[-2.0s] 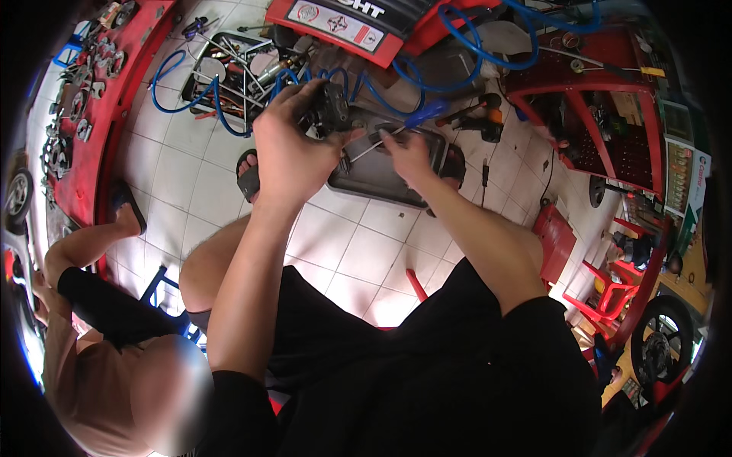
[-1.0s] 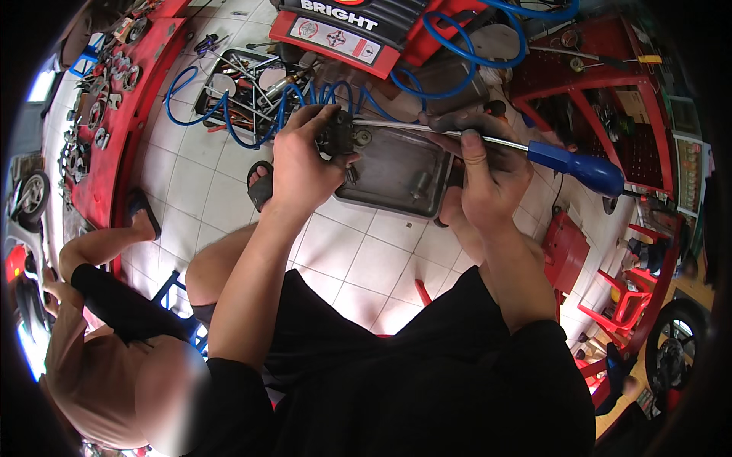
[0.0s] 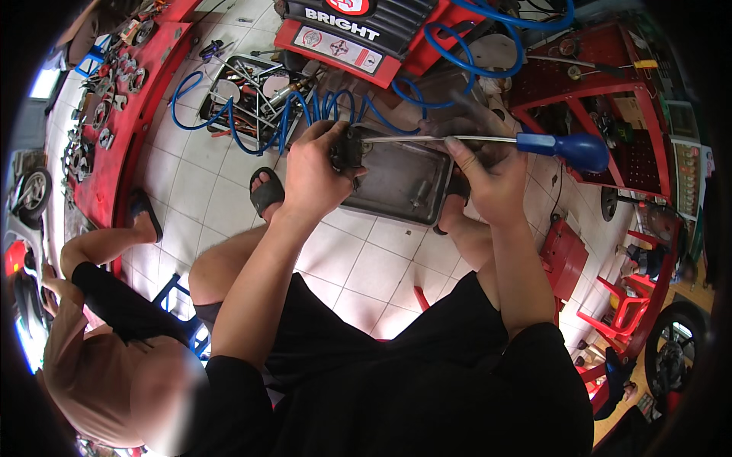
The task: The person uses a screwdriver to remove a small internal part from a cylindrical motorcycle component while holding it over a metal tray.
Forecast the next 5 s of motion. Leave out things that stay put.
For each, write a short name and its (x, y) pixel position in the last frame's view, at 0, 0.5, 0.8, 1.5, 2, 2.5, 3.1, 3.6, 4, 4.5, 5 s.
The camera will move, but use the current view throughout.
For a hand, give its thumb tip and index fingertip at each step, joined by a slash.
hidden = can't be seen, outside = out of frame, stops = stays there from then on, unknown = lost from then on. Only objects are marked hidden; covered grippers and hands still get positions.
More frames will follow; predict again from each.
blue-handled long screwdriver: (498, 139) (500, 132) (499, 133) (500, 134) (514, 132) (489, 123) (387, 154) (375, 157) (386, 159) (411, 167) (428, 162)
dark metal housing piece: (348, 150) (355, 154) (354, 155) (356, 157) (358, 155) (336, 144) (312, 124) (308, 123) (305, 119) (327, 126) (363, 156)
left hand: (359, 170)/(346, 124) (371, 179)/(360, 133) (369, 178)/(357, 134) (372, 181)/(360, 135) (374, 178)/(363, 131) (354, 161)/(334, 121) (337, 142)/(306, 101) (328, 142)/(306, 102) (334, 136)/(305, 96) (370, 142)/(348, 112) (383, 178)/(367, 129)
right hand: (450, 139)/(454, 110) (443, 138)/(458, 100) (452, 133)/(457, 110) (449, 134)/(455, 95) (472, 128)/(477, 102) (448, 122)/(453, 107) (373, 158)/(379, 152) (367, 156)/(372, 150) (372, 164)/(378, 162) (410, 189)/(412, 177) (408, 167)/(409, 164)

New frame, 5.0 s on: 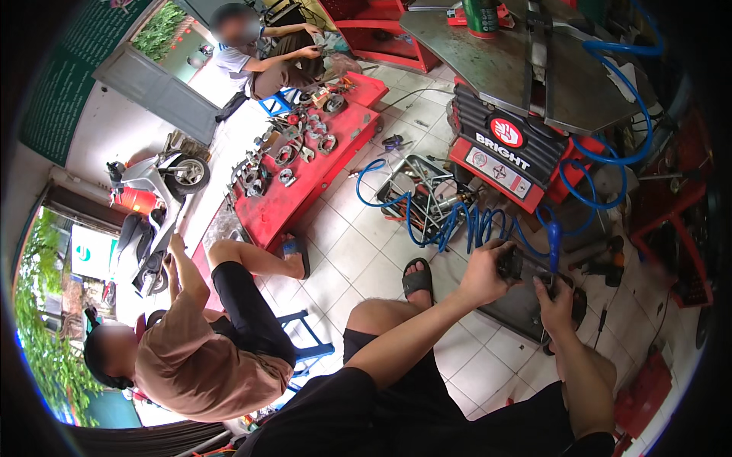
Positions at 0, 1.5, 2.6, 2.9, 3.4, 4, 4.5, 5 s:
blue-handled long screwdriver: (552, 276) (546, 285) (553, 285) (563, 282) (544, 308) (509, 296) (528, 304) (552, 311)
dark metal housing piece: (509, 264) (516, 264) (531, 269) (547, 261) (530, 309) (502, 283) stops
left hand: (519, 283)/(515, 244) (513, 280)/(515, 244) (512, 292)/(515, 242) (504, 292)/(502, 254) (503, 286)/(500, 250) (484, 300)/(488, 269) (490, 296)/(495, 265) (495, 301)/(496, 271)
right hand: (537, 279)/(539, 277) (526, 285)/(531, 278) (540, 274)/(537, 279) (554, 267)/(555, 276) (535, 308)/(539, 314) (503, 286)/(503, 294) (520, 299)/(525, 307) (537, 309)/(547, 319)

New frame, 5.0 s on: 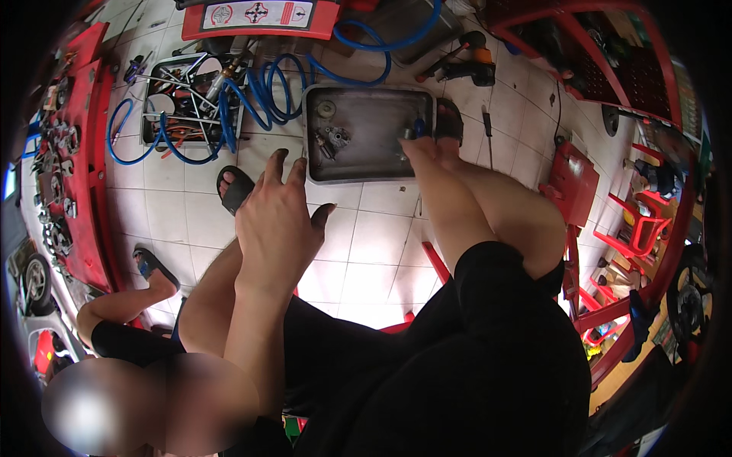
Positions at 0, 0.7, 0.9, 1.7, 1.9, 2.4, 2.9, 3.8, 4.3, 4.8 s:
blue-handled long screwdriver: (419, 135) (401, 149) (401, 102) (438, 153) (436, 146) (445, 142) (433, 158) (433, 143) (419, 154) (413, 160)
cylindrical metal motor component: (407, 135) hidden hidden (450, 296) (462, 270) (445, 233) (437, 317) (402, 224) (376, 255) (371, 292)
left hand: (324, 207)/(299, 163) (360, 201)/(346, 178) (389, 191)/(376, 167) (355, 260)/(329, 239) (340, 245)/(322, 219) (245, 161)/(245, 149) (321, 192)/(300, 163) (271, 105)/(287, 86) (301, 106)/(314, 102) (391, 148)/(384, 143)
right hand: (398, 140)/(417, 145) (379, 153)/(396, 150) (384, 110)/(391, 107) (405, 155)/(415, 137) (417, 134)/(425, 119) (429, 126)/(426, 127) (402, 151)/(402, 135) (401, 133)/(409, 127) (383, 153)/(395, 133) (377, 173)/(383, 139)

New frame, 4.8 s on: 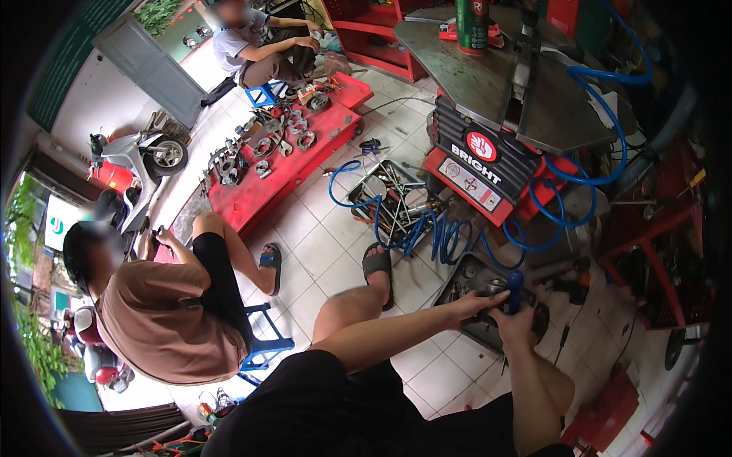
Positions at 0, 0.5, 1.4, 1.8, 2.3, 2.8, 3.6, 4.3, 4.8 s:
blue-handled long screwdriver: (512, 311) (506, 311) (542, 292) (554, 284) (541, 289) (550, 291) (532, 281) (538, 277) (559, 288)
cylindrical metal motor component: (495, 297) (488, 300) (474, 270) (457, 261) (452, 266) (461, 269) (442, 234) (446, 231) (472, 266)
left hand: (506, 297)/(501, 299) (508, 301)/(507, 299) (486, 283)/(484, 262) (459, 241)/(465, 244) (467, 252)/(467, 256) (469, 248)/(469, 254) (427, 210)/(452, 208) (471, 234)/(461, 217) (488, 254)/(484, 259)
right hand: (492, 307)/(503, 293) (484, 312)/(495, 299) (553, 282)/(544, 289) (585, 284)/(571, 272) (577, 287)/(566, 272) (577, 284)/(571, 270) (566, 292)/(557, 275) (534, 299)/(542, 285) (569, 292)/(568, 279)

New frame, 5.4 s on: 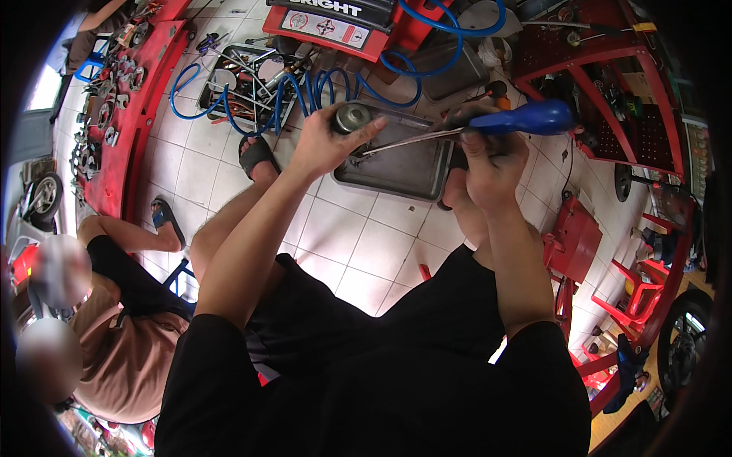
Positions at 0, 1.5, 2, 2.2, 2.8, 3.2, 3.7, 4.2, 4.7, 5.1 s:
blue-handled long screwdriver: (457, 130) (466, 136) (453, 145) (456, 145) (477, 196) (445, 180) (425, 199) (463, 197) (476, 198) (462, 194)
cylindrical metal motor component: (350, 121) (412, 146) (393, 151) (398, 151) (405, 175) (388, 164) (378, 174) (378, 169) (379, 170) (371, 171)
left hand: (382, 128)/(363, 124) (425, 165)/(411, 154) (415, 165)/(396, 154) (415, 170)/(393, 157) (422, 202)/(396, 183) (412, 189)/(394, 174) (398, 194)/(376, 179) (400, 191)/(375, 170) (404, 193)/(379, 179) (393, 190)/(368, 174)
right hand: (459, 130)/(460, 114) (456, 139)/(479, 102) (473, 137)/(478, 105) (497, 128)/(527, 86) (520, 207)/(525, 161) (490, 179)/(474, 157) (489, 207)/(447, 194) (498, 207)/(489, 183) (493, 197)/(495, 188) (485, 205)/(484, 192)

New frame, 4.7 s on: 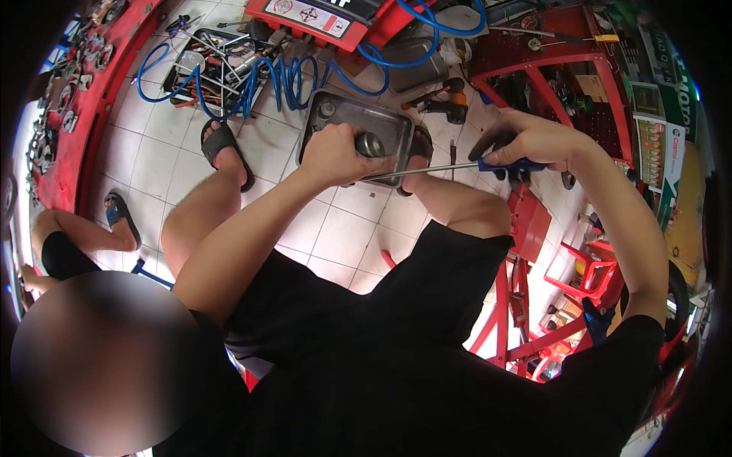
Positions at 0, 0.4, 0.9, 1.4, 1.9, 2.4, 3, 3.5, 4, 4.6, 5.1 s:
blue-handled long screwdriver: (467, 166) (453, 162) (441, 138) (420, 68) (396, 69) (395, 70) (392, 67) (410, 75) (460, 81) outside outside
cylindrical metal motor component: (368, 145) (360, 146) (358, 135) (346, 100) (335, 106) (320, 90) (325, 96) (323, 93) (322, 98) (324, 104) hidden
left hand: (394, 165)/(365, 155) (383, 163)/(354, 150) (387, 158)/(364, 141) (376, 108)/(350, 103) (361, 107)/(344, 105) (349, 96)/(335, 91) (347, 101)/(338, 96) (351, 97)/(337, 96) (353, 80)/(341, 89) (354, 95)/(352, 98) (359, 85)/(353, 100)
right hand: (485, 162)/(480, 158) (476, 170)/(471, 161) (486, 154)/(472, 126) (391, 85)/(400, 76) (376, 94)/(385, 82) (373, 94)/(375, 68) (373, 97)/(374, 82) (379, 96)/(380, 65) (420, 83)/(419, 64) (160, 5)/(165, 12) unknown

